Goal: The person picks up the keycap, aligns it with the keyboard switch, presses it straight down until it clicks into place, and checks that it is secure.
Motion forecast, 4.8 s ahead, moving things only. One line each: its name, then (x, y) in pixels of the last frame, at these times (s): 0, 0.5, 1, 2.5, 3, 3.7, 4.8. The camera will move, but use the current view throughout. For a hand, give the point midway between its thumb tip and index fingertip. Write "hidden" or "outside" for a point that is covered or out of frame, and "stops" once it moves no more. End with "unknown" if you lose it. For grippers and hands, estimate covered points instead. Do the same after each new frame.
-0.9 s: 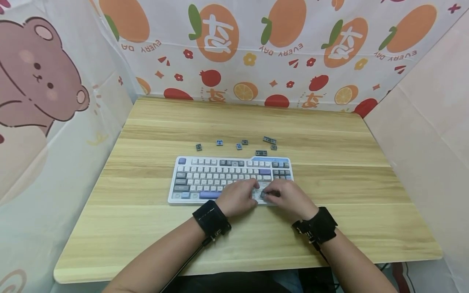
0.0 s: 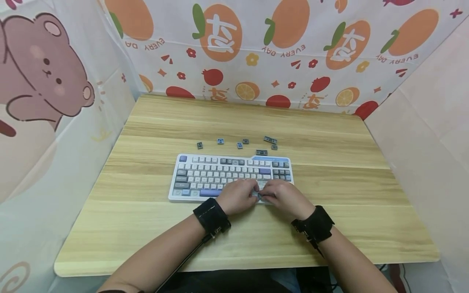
small gray keycap: (260, 195) (258, 194) (258, 193) (261, 192) (260, 193) (259, 183) (265, 184)
right hand: (248, 198) (247, 198) (247, 196) (249, 193) (248, 195) (247, 194) (253, 183)

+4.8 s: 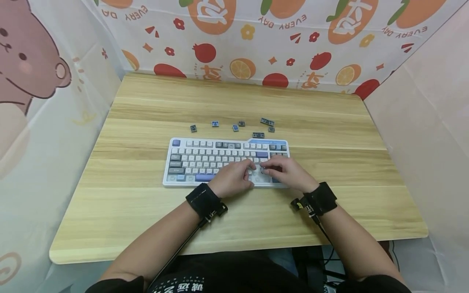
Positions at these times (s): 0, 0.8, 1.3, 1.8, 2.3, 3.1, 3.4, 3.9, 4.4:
small gray keycap: (262, 170) (257, 179) stops
small gray keycap: (271, 129) (271, 129) (271, 129) (271, 129) (271, 130) (279, 128) (273, 132) (267, 142) (256, 154)
left hand: (243, 179) (236, 178) (237, 178) (235, 183) (230, 192) (233, 191) (236, 182) (241, 155) (243, 153)
right hand: (250, 170) (244, 181) (245, 180) (247, 160) (259, 130) (265, 128) (260, 131) (253, 143) (242, 155)

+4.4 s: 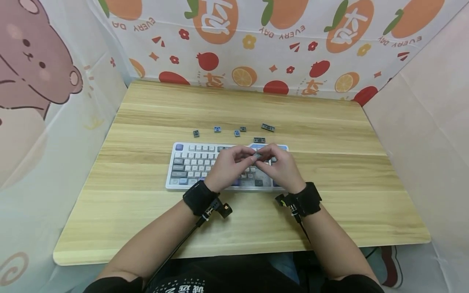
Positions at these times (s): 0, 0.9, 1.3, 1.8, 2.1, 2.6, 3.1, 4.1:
small gray keycap: (257, 156) (263, 167) (268, 181) stops
left hand: (244, 156) (243, 164) (242, 169) (243, 173) (242, 174) (242, 180) (241, 183) (240, 185)
right hand: (244, 158) (250, 170) (255, 183) (253, 185) (252, 187) (253, 186) (252, 186) (249, 140)

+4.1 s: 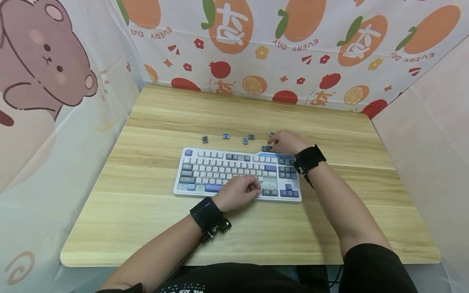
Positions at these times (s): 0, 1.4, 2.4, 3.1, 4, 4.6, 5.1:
wide gray keycap: (267, 149) (266, 156) (259, 168) (270, 171) (272, 180) stops
left hand: (249, 193) (245, 168) (239, 165) (241, 166) (243, 171) (245, 173) (246, 175)
right hand: (258, 148) (257, 156) (244, 168) (257, 172) (258, 182) stops

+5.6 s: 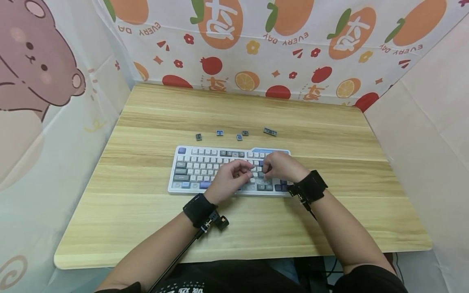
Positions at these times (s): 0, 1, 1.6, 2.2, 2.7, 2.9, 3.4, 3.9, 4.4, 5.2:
long gray keycap: (270, 132) (270, 132) (270, 132) (269, 133) (270, 134) (273, 135) (268, 135) (266, 152) (262, 163) (260, 178)
left hand: (240, 172) (241, 173) (242, 176) (241, 182) (240, 183) (241, 183) (241, 183) (242, 175) (239, 166) (243, 179)
right hand: (252, 178) (250, 179) (250, 178) (256, 141) (257, 143) (260, 145) (256, 142) (255, 158) (253, 168) (248, 180)

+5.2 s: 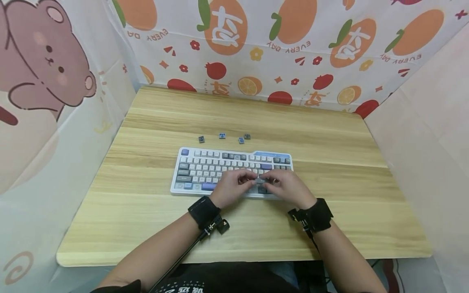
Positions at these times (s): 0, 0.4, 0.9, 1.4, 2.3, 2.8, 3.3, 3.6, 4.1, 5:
left hand: (245, 181) (242, 180) (242, 181) (242, 180) (245, 183) (253, 193) (250, 190) (232, 160) (212, 131) (213, 134)
right hand: (250, 183) (258, 186) (257, 187) (259, 186) (254, 188) (253, 192) (251, 193) (254, 192) stops

